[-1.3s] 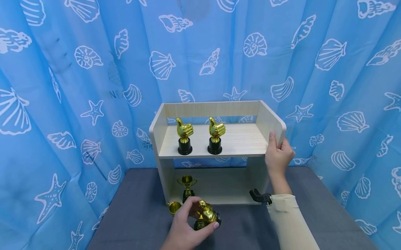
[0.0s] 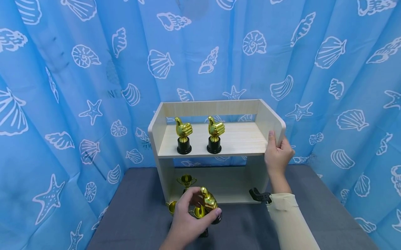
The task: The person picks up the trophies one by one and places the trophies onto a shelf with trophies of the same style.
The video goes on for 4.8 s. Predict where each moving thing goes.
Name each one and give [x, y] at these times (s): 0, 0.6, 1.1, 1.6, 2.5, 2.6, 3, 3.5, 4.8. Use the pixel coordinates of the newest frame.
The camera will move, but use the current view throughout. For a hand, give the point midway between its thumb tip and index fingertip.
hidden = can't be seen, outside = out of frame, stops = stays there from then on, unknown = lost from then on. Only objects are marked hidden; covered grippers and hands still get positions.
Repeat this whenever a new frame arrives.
gold thumbs-up trophy with black base: [211, 205] [211, 200] [210, 196] [210, 194] [211, 190] [211, 190] [212, 187] [215, 185] [216, 177]
left hand: [216, 200] [216, 195] [215, 191] [216, 188] [219, 185] [219, 184] [219, 182] [222, 179] [224, 171]

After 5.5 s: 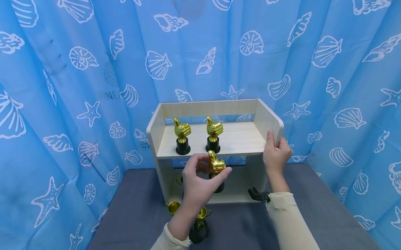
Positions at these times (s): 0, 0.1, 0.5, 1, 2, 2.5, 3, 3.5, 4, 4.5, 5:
gold thumbs-up trophy with black base: [217, 171] [218, 170] [221, 166] [222, 163] [229, 155] [234, 151] [239, 145] [244, 140] stops
left hand: [225, 165] [226, 164] [228, 161] [230, 157] [236, 150] [242, 146] [247, 141] [252, 136] stops

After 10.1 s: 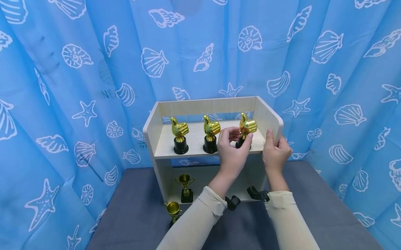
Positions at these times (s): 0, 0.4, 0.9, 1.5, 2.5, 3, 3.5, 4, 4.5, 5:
left hand: [250, 132] [252, 134] [252, 139] [250, 151] [238, 168] [232, 175] [223, 180] [222, 193] [216, 197] [212, 203]

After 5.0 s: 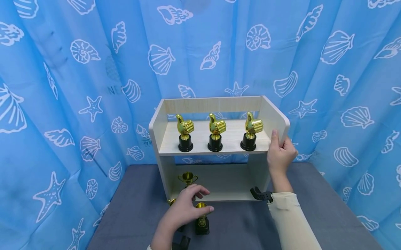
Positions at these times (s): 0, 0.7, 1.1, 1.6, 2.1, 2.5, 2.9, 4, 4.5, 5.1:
left hand: [215, 202] [215, 207] [215, 209] [214, 211] [213, 211] [212, 211] [211, 212] [212, 211] [213, 209] [215, 205]

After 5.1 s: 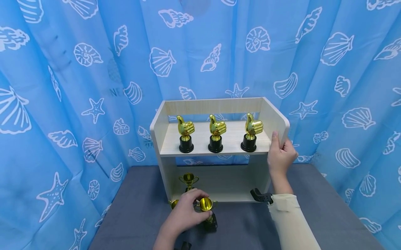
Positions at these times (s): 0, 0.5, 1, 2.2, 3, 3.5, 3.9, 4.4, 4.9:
gold two-handled cup trophy: [208, 213] [207, 207] [207, 200] [210, 195] [212, 192] [213, 190] [214, 190] stops
left hand: [216, 205] [215, 199] [214, 191] [218, 185] [221, 181] [221, 180] [222, 179] stops

